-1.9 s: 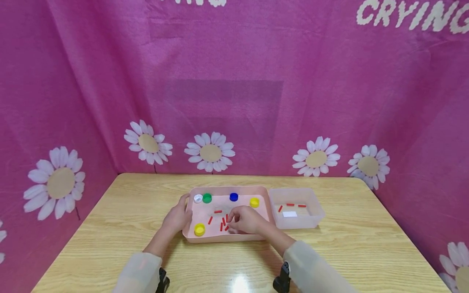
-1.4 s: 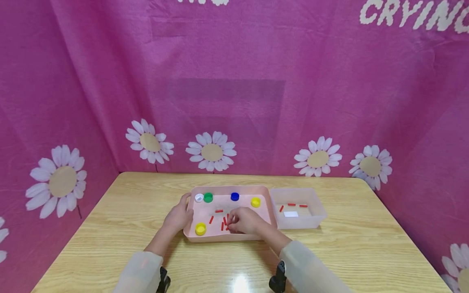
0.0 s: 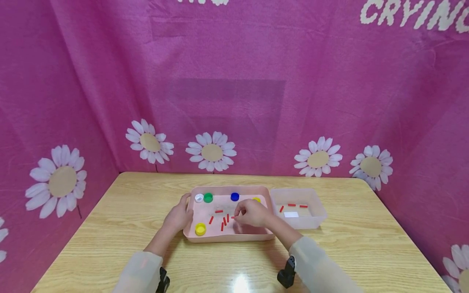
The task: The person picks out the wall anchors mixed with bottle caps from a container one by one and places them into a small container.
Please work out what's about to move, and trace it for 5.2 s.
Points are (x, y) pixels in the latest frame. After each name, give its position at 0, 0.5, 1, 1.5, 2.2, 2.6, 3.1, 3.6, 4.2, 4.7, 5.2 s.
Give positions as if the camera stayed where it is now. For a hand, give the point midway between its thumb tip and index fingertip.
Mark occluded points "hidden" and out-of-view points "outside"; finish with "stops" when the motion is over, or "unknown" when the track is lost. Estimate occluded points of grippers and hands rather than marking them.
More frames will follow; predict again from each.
red wall anchor: (234, 217) (244, 209) (258, 202) (278, 199) (291, 202) (290, 202) (290, 207) stops
right hand: (239, 215) (248, 208) (262, 202) (280, 199) (290, 202) (292, 202) (292, 201) (292, 198) (290, 194) (280, 193) (270, 193)

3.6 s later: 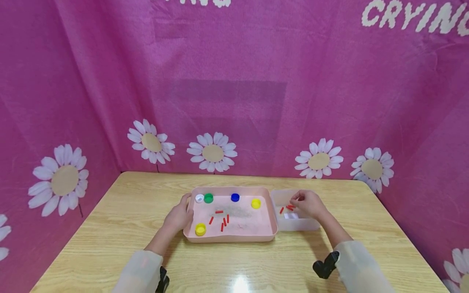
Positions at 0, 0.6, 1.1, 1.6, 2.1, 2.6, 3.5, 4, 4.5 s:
right hand: (292, 199) (290, 195) (281, 194) (271, 194) (256, 196) (242, 206) (232, 216) stops

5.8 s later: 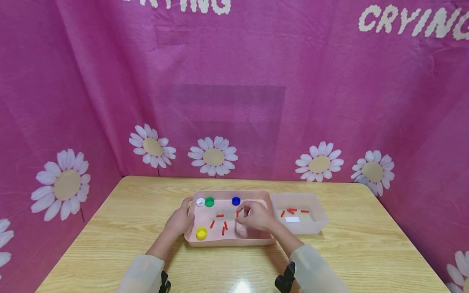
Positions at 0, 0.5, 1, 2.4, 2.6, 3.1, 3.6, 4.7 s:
red wall anchor: (237, 215) (248, 208) (260, 199) (294, 209) (293, 209) (293, 210) (293, 211) (290, 218)
right hand: (240, 213) (250, 207) (262, 200) (293, 208) (293, 209) (294, 209) (293, 209) (292, 201)

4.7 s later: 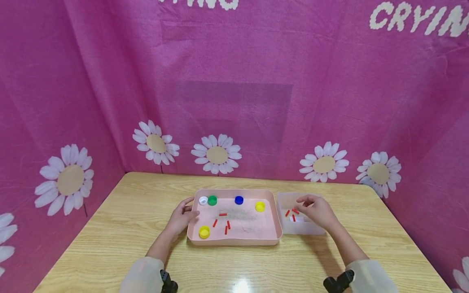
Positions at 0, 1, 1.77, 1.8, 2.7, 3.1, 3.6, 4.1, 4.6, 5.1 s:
red wall anchor: (229, 225) (229, 225) (229, 225) (229, 225) (229, 225) (229, 225) (228, 224) (230, 220) (237, 215) (247, 208)
right hand: (296, 202) (269, 198) (244, 214) (243, 214) (231, 222) (231, 222) (231, 222) (232, 220) (240, 213) (250, 208)

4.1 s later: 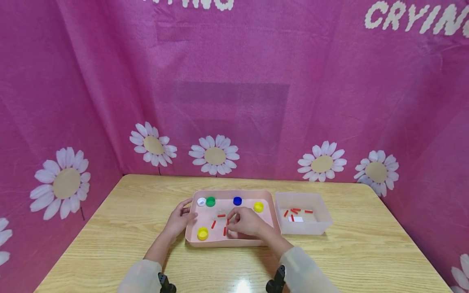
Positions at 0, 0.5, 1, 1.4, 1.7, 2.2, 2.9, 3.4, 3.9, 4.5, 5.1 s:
red wall anchor: (229, 221) (236, 216) (245, 209) (255, 205) (263, 203) (279, 201) (300, 205) (301, 205) (301, 204) (289, 211) (289, 211)
right hand: (231, 221) (239, 214) (248, 209) (258, 205) (265, 203) (281, 201) (301, 204) (301, 204) (300, 204) (301, 202) (300, 198)

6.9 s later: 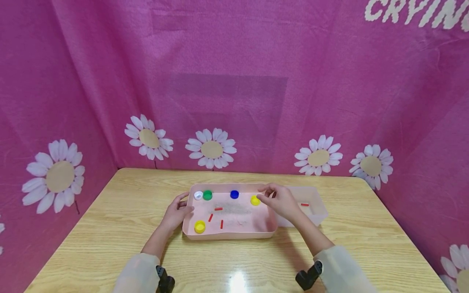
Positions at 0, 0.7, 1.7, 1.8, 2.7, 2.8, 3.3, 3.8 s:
red wall anchor: (222, 224) (222, 224) (222, 224) (222, 224) (222, 222) (222, 221) (226, 215) (234, 211)
right hand: (260, 193) (242, 204) (226, 217) (225, 217) (223, 221) (223, 220) (228, 214) (235, 211)

